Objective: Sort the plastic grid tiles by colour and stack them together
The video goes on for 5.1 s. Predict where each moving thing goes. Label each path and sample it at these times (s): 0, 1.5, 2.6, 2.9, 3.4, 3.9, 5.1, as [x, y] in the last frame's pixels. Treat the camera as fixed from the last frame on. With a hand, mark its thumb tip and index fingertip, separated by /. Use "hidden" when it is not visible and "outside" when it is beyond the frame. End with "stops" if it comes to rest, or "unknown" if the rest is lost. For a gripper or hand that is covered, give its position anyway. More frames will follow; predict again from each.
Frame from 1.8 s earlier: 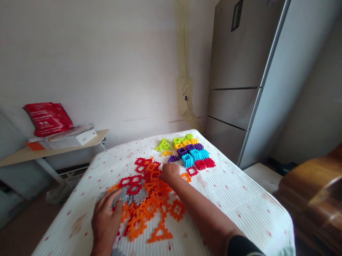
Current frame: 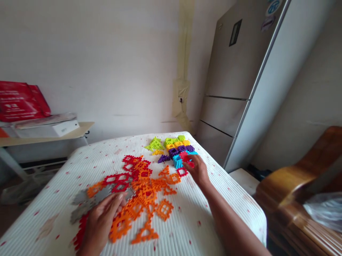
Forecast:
solid red square tile: [185, 157] [202, 165] [199, 165] hidden hidden hidden hidden
orange grid tile: hidden hidden hidden hidden hidden [140, 172] [148, 170]
left hand: [121, 196]/[124, 195] [122, 197]/[123, 196] [116, 195]/[118, 195] [109, 195]/[112, 193] [109, 195]/[112, 193] [111, 195]/[113, 193] [112, 195]/[114, 194]
right hand: [184, 163]/[186, 160] [201, 166]/[204, 163] [196, 163]/[195, 159] [158, 171]/[154, 167] [137, 181]/[141, 175] [142, 187]/[148, 185] [151, 172]/[142, 167]

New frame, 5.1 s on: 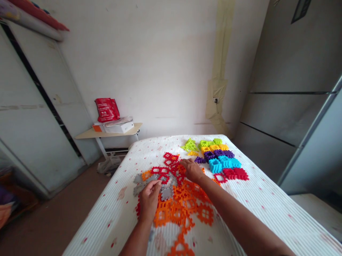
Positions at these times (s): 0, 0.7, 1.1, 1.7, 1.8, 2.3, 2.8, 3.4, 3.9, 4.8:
red square grid tile: hidden hidden hidden hidden [179, 171] [185, 187] [189, 188] [191, 188] [224, 170] [230, 173]
orange grid tile: [185, 168] [188, 185] hidden hidden hidden hidden hidden hidden hidden hidden
left hand: [160, 183]/[161, 182] [161, 183]/[162, 183] [158, 182]/[159, 181] [158, 182]/[158, 180] [158, 182]/[158, 181] [176, 187]/[176, 184] [186, 183]/[184, 178] [187, 185]/[184, 181] [184, 183]/[181, 179] [182, 184]/[181, 181]
right hand: [188, 170]/[180, 165] [190, 189]/[187, 181] unknown

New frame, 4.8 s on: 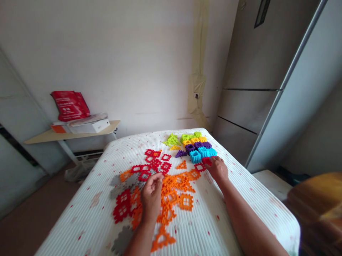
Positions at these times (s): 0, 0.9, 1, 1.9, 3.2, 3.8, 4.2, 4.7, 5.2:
left hand: [162, 179]/[161, 175] [150, 176]/[149, 173] [150, 176]/[149, 173] [147, 177]/[146, 173] [137, 175]/[136, 172] [137, 176]/[136, 172] [137, 176]/[136, 173] [137, 176]/[136, 172] [131, 176]/[130, 173]
right hand: [207, 163]/[210, 163] [193, 175]/[193, 178] [191, 175]/[191, 179] [191, 170]/[187, 170] [182, 182]/[180, 184] [182, 183]/[179, 184] [182, 182]/[179, 184] [183, 181]/[180, 183] [189, 172]/[185, 173]

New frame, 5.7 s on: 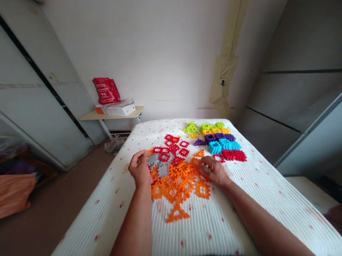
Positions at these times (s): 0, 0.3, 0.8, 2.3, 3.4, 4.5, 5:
orange square grid tile: hidden hidden hidden [156, 191] [242, 169] [246, 167] [247, 168]
left hand: [146, 154]/[145, 151] [146, 154]/[146, 151] [141, 154]/[140, 152] [140, 154]/[137, 151] [146, 155]/[144, 151] stops
right hand: [203, 167]/[199, 165] [189, 178]/[185, 167] [184, 171]/[181, 169] [157, 203]/[158, 186] [247, 171]/[247, 167] [248, 171]/[250, 168] [247, 170]/[250, 168]

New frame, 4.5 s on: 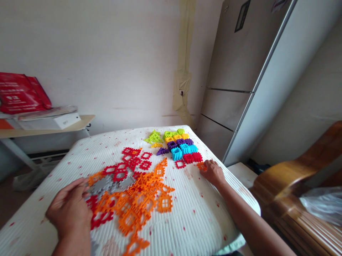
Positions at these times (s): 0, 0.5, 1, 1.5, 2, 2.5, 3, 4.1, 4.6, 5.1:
red square grid tile: [145, 165] [145, 165] [145, 165] [145, 165] [145, 165] [145, 165] [145, 165] [146, 164] [168, 158] [189, 157]
left hand: [87, 183]/[81, 178] [85, 182]/[81, 179] [82, 184]/[82, 180] [51, 193]/[51, 188] [102, 190]/[102, 181] [99, 187]/[102, 180] [105, 187]/[112, 179] [104, 186]/[109, 180] [105, 183]/[109, 178] [105, 183]/[109, 179]
right hand: [204, 170]/[205, 167] [203, 170]/[205, 167] [197, 167]/[197, 163] [167, 180]/[164, 180] [143, 189]/[145, 193] [152, 184]/[151, 186] [160, 171]/[157, 172] [147, 169]/[147, 159] [169, 162]/[169, 156] [188, 157]/[192, 158]

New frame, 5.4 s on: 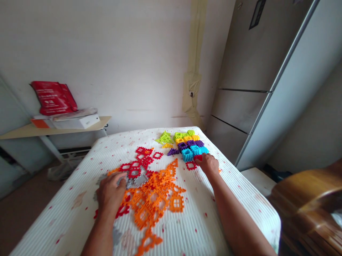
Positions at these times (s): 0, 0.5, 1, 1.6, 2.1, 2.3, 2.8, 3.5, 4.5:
small red square frame tile: hidden hidden hidden [150, 174] [155, 176] [156, 176] [167, 171] [190, 166] [187, 167]
left hand: [122, 178]/[126, 175] [123, 180]/[128, 175] [129, 184]/[134, 176] [131, 176]/[133, 173] [154, 180]/[154, 173] [156, 180]/[157, 172] [153, 182]/[163, 172] [135, 176]/[138, 168] [101, 178]/[102, 174]
right hand: [197, 158]/[203, 159] [197, 156]/[202, 155] [183, 160]/[184, 160] [175, 168]/[175, 170] [161, 177]/[161, 170] [160, 179]/[163, 171] [164, 179]/[166, 167] [192, 170]/[193, 168] [188, 167]/[191, 169]

